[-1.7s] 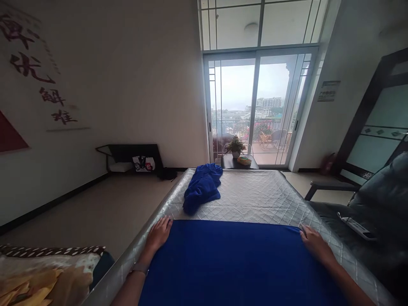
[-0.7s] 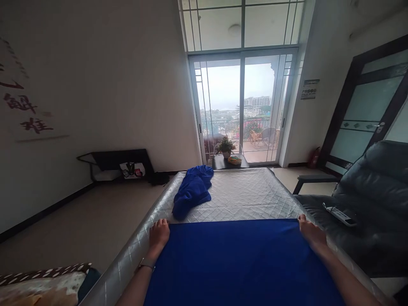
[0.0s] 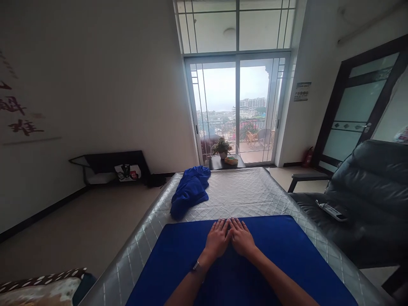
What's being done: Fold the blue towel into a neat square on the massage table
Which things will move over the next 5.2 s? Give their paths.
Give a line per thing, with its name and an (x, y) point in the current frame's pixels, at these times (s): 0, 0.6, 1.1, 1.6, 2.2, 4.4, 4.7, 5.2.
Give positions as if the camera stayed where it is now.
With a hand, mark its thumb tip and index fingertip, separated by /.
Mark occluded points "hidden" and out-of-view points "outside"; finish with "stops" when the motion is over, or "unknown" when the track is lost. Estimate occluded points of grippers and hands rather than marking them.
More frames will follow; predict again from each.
left hand: (230, 231)/(230, 221) (174, 230)/(169, 222) (197, 226)/(198, 221) (219, 231)/(217, 221) (172, 231)/(168, 223) (172, 231)/(168, 223) (200, 225)/(196, 217) (232, 231)/(228, 219)
right hand: (231, 232)/(229, 220) (285, 225)/(288, 216) (253, 227)/(252, 217) (239, 230)/(239, 219) (282, 223)/(285, 214) (286, 227)/(288, 217) (263, 226)/(262, 215) (232, 232)/(232, 221)

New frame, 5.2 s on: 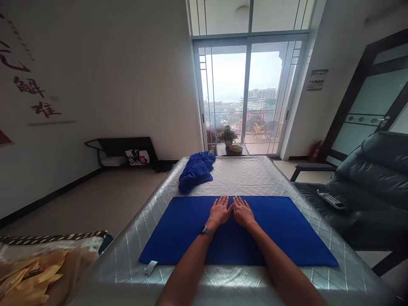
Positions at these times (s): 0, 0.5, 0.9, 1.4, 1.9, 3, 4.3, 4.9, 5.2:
left hand: (233, 206)/(230, 197) (181, 203)/(176, 197) (181, 203)/(175, 197) (181, 203)/(175, 197) (203, 199)/(199, 192) (185, 201)/(179, 195) (185, 202)/(179, 195) (237, 206)/(233, 198) (209, 203)/(205, 196)
right hand: (234, 206)/(234, 199) (279, 206)/(282, 198) (281, 206)/(284, 198) (281, 205)/(284, 198) (261, 203)/(260, 195) (283, 205)/(286, 198) stops

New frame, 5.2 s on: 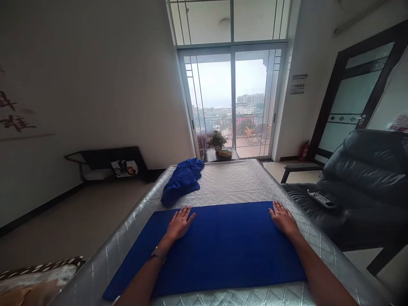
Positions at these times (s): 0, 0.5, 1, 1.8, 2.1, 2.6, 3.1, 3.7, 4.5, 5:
left hand: (193, 216)/(190, 207) (170, 218)/(165, 210) (169, 218)/(165, 211) (169, 218)/(165, 211) (170, 216)/(165, 207) (222, 248)/(221, 229) (144, 265)/(141, 247) (213, 253)/(212, 233) (141, 268)/(139, 250) (223, 241)/(222, 226)
right hand: (271, 210)/(274, 203) (272, 210)/(275, 202) (208, 222)/(214, 211) (279, 216)/(282, 207) (251, 227)/(250, 215) (221, 243)/(224, 227) (297, 251)/(295, 235) (216, 248)/(217, 231) (300, 262)/(291, 249) (220, 234)/(223, 221)

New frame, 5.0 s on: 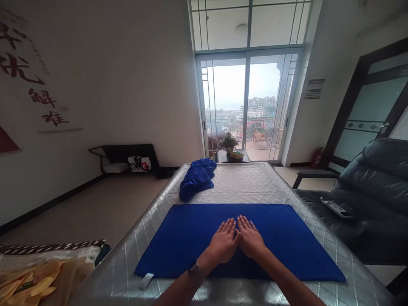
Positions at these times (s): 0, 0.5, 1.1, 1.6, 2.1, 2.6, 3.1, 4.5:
left hand: (240, 236)/(237, 223) (172, 240)/(166, 227) (236, 213)/(235, 206) (184, 210)/(182, 204) (178, 212)/(179, 206) (234, 211)/(232, 206) (197, 209)/(194, 203) (185, 209)/(180, 203)
right hand: (237, 230)/(238, 218) (289, 241)/(290, 228) (233, 217)/(231, 207) (280, 215)/(282, 207) (286, 214)/(287, 208) (237, 214)/(236, 206) (277, 215)/(278, 206) (251, 211)/(254, 204)

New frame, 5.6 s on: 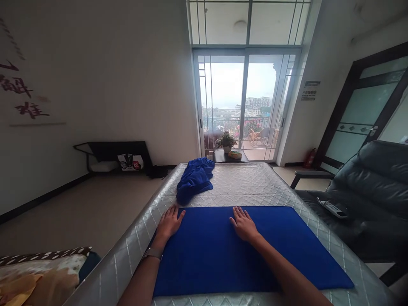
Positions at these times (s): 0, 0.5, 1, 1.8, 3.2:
left hand: (183, 212)/(177, 205) (183, 212)/(176, 205) (240, 219)/(233, 208) (181, 211)/(173, 204) (167, 243)/(159, 229)
right hand: (229, 218)/(232, 208) (285, 216)/(287, 208) (283, 216)/(285, 207) (283, 216)/(285, 207) (231, 238)/(234, 222)

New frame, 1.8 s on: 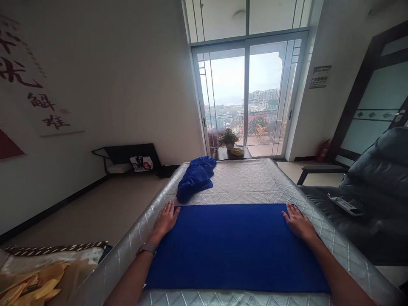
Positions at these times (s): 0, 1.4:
left hand: (180, 209)/(173, 203) (167, 240)/(161, 226)
right hand: (284, 213)/(288, 205) (225, 236)/(231, 220)

